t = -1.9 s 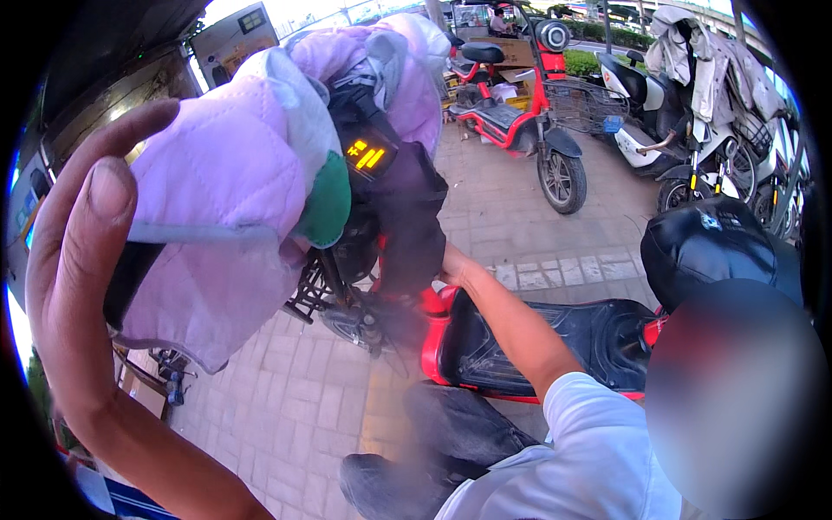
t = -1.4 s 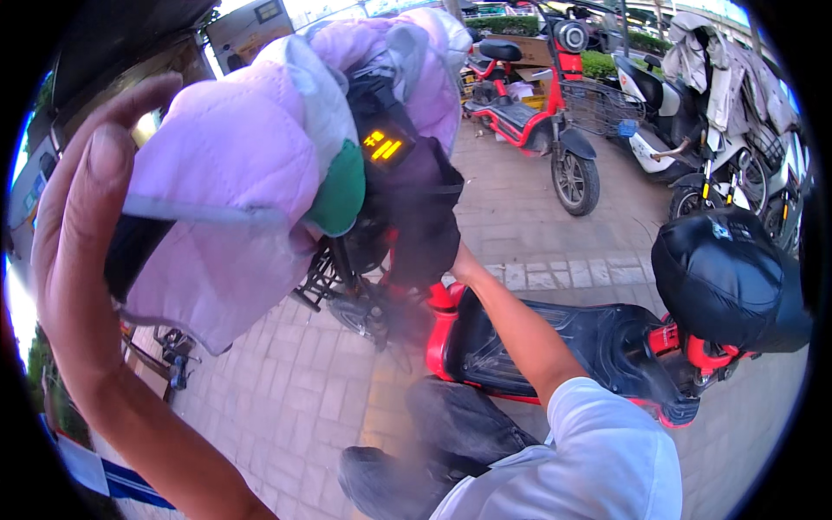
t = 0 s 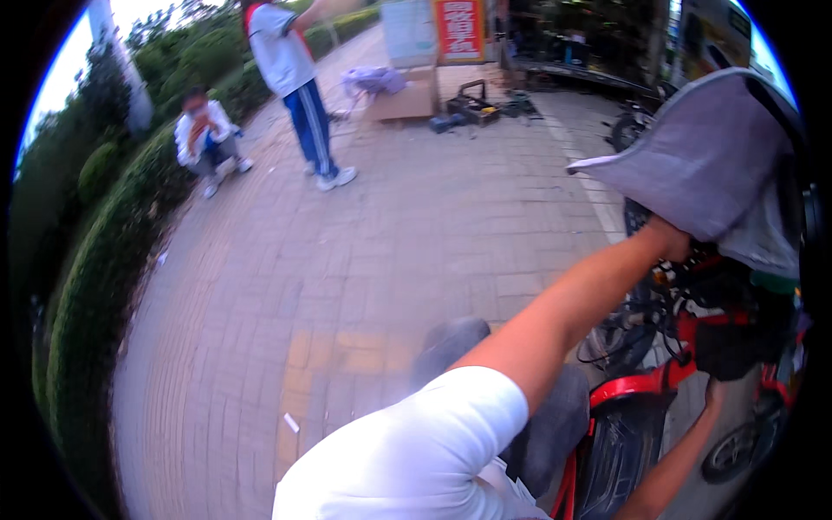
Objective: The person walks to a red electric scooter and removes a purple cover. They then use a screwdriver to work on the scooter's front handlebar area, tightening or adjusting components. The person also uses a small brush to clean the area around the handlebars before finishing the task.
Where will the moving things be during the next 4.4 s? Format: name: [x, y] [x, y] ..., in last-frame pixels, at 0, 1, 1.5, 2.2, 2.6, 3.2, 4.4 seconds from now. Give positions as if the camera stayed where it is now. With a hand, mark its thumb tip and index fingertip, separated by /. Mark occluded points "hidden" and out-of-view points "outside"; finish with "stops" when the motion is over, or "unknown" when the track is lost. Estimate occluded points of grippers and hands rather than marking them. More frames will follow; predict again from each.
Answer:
right hand: [727, 362]/[727, 346] [718, 360]/[714, 347] [716, 365]/[712, 352] [714, 362]/[710, 350] [714, 359]/[711, 346] [711, 351]/[709, 339] [709, 341]/[708, 329]

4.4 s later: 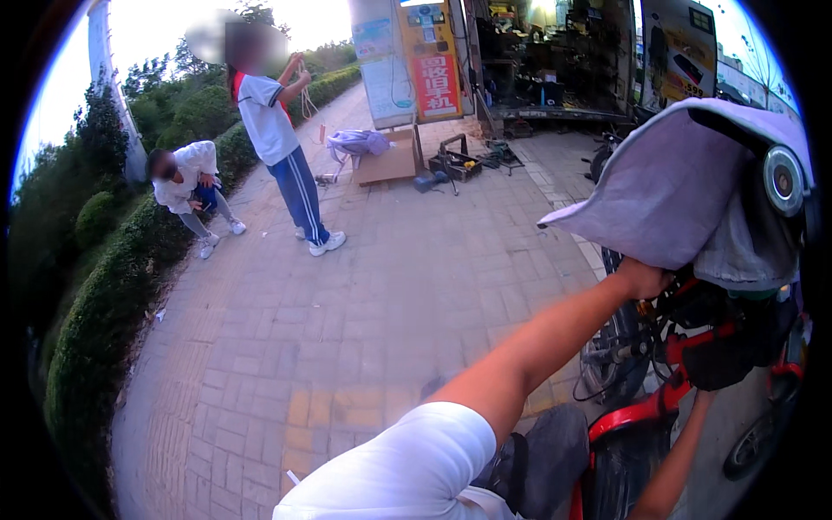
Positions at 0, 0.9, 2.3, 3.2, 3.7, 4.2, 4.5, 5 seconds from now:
left hand: [668, 280]/[672, 251] [667, 279]/[669, 253] [667, 287]/[671, 254] [666, 285]/[672, 252] [660, 290]/[663, 275] [644, 268]/[643, 252] stops

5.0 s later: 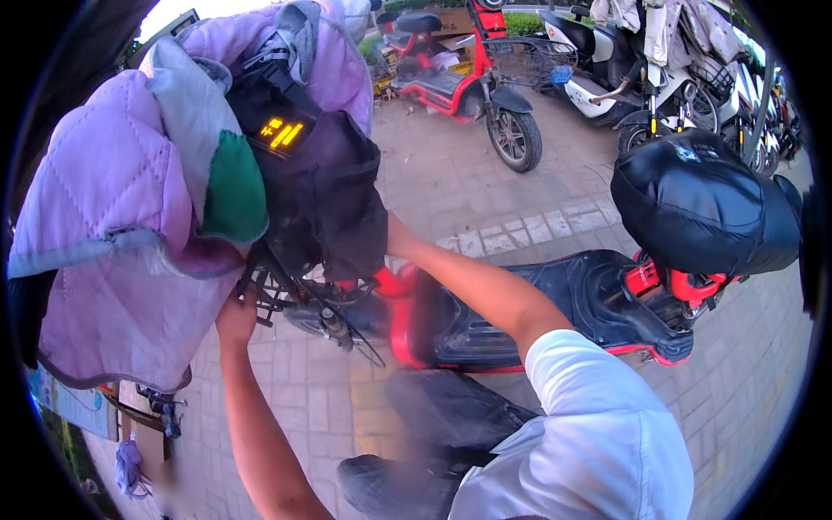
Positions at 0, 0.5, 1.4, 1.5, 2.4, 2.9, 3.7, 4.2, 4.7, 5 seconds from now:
green-handled screwdriver: hidden hidden hidden hidden [493, 317] [474, 325] [422, 401] [403, 399] [408, 390] [403, 380]
left hand: [252, 288]/[242, 276] [257, 286]/[245, 276] [260, 283]/[243, 269] [259, 283]/[241, 269] [257, 291]/[233, 270] [417, 391]/[416, 385] [380, 405]/[386, 402] [353, 392]/[363, 386] [357, 387]/[369, 381] [352, 367]/[364, 363]
right hand: [358, 232]/[352, 221] [359, 220]/[353, 217] [367, 207]/[355, 205] [364, 205]/[352, 209] [487, 325]/[480, 318] [478, 330]/[477, 323] [411, 399]/[409, 399] [409, 411]/[397, 394] [413, 399]/[403, 388] [408, 378]/[398, 367]

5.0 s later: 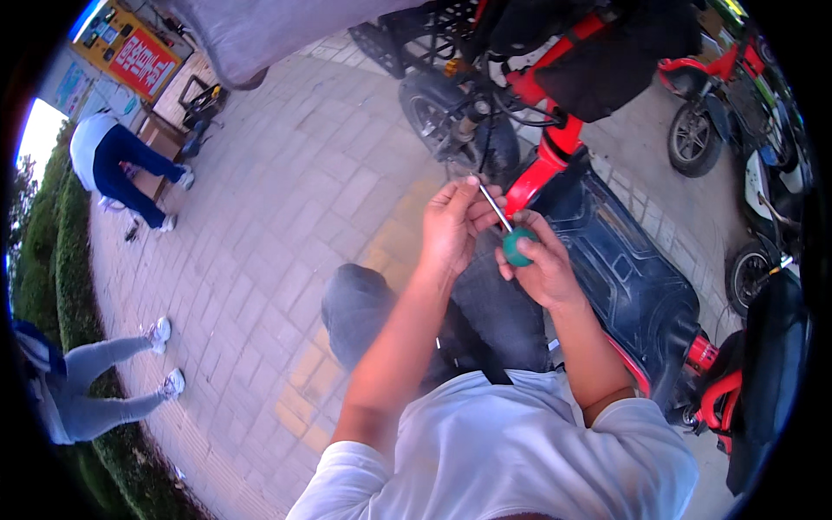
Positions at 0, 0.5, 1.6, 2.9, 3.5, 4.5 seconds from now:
green-handled screwdriver: [512, 234] [549, 124] [554, 106] [552, 89] [549, 90] [530, 90]
black fabric pouch: [605, 62] [605, 62] [647, 49] [656, 69] stops
left hand: [472, 178]/[483, 184] [527, 92]/[530, 90] [685, 167]/[679, 92] [522, 55]/[532, 64] [526, 58]/[534, 65] [503, 55]/[509, 61]
right hand: [523, 236]/[515, 217] [560, 138]/[564, 119] [552, 122]/[573, 106] [561, 108]/[573, 95] [574, 99]/[565, 97] [552, 99]/[559, 94]

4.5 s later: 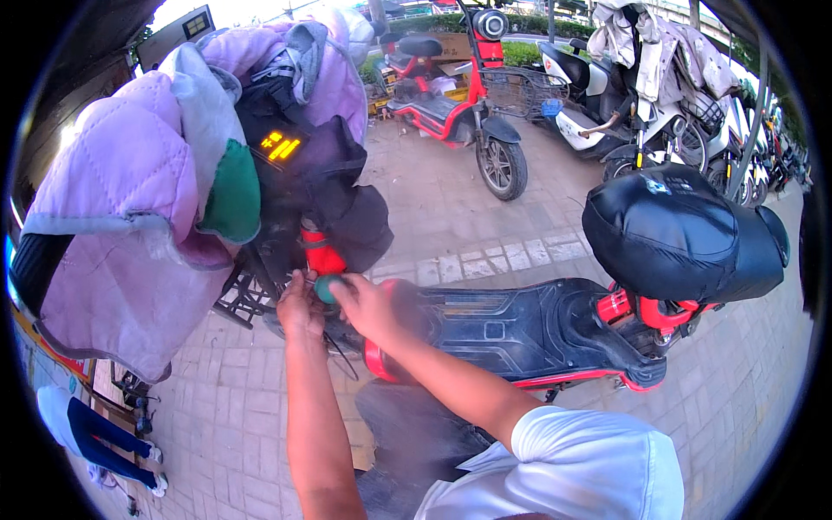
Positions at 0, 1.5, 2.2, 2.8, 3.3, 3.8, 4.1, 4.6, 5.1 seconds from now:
green-handled screwdriver: [324, 287] [326, 281] [319, 285] [321, 283] [320, 280] [321, 283] [339, 310] [372, 445] [497, 450]
left hand: [296, 272]/[304, 272] [298, 268]/[306, 267] [271, 280]/[274, 278] [241, 271]/[236, 260] [242, 273]/[233, 259] [246, 278]/[236, 259] [241, 271]/[232, 254] [242, 304]/[235, 283] outside
right hand: [331, 290]/[339, 277] [333, 276]/[337, 273] [324, 276]/[327, 275] [321, 299]/[330, 270] [313, 288]/[329, 267] [316, 292]/[329, 270] [332, 327]/[344, 300] [369, 457]/[377, 436] [487, 456]/[506, 448]

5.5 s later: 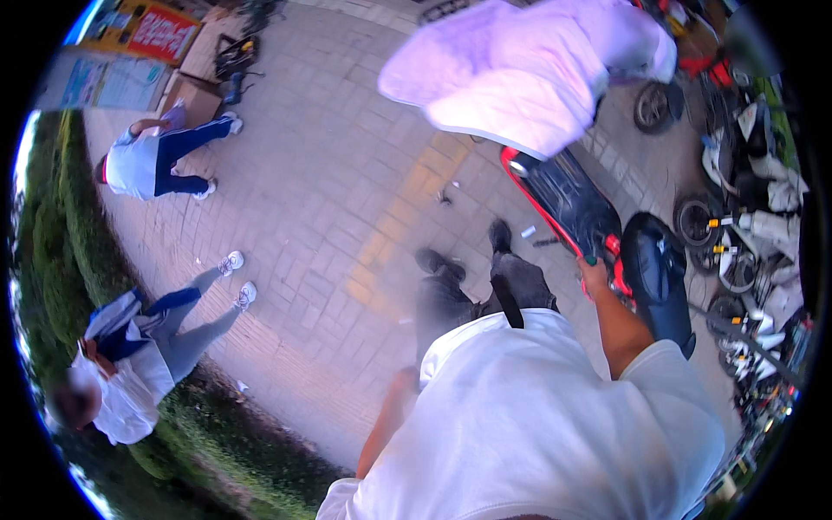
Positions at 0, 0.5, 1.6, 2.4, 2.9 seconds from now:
green-handled screwdriver: [589, 257] [512, 215] [232, 135] [236, 26] outside
left hand: [416, 369]/[419, 365] [386, 340]/[389, 336] [227, 119]/[241, 123] [237, 17]/[245, 20] outside
right hand: [576, 258]/[588, 258] [499, 216]/[513, 221] [387, 105]/[380, 100] outside outside

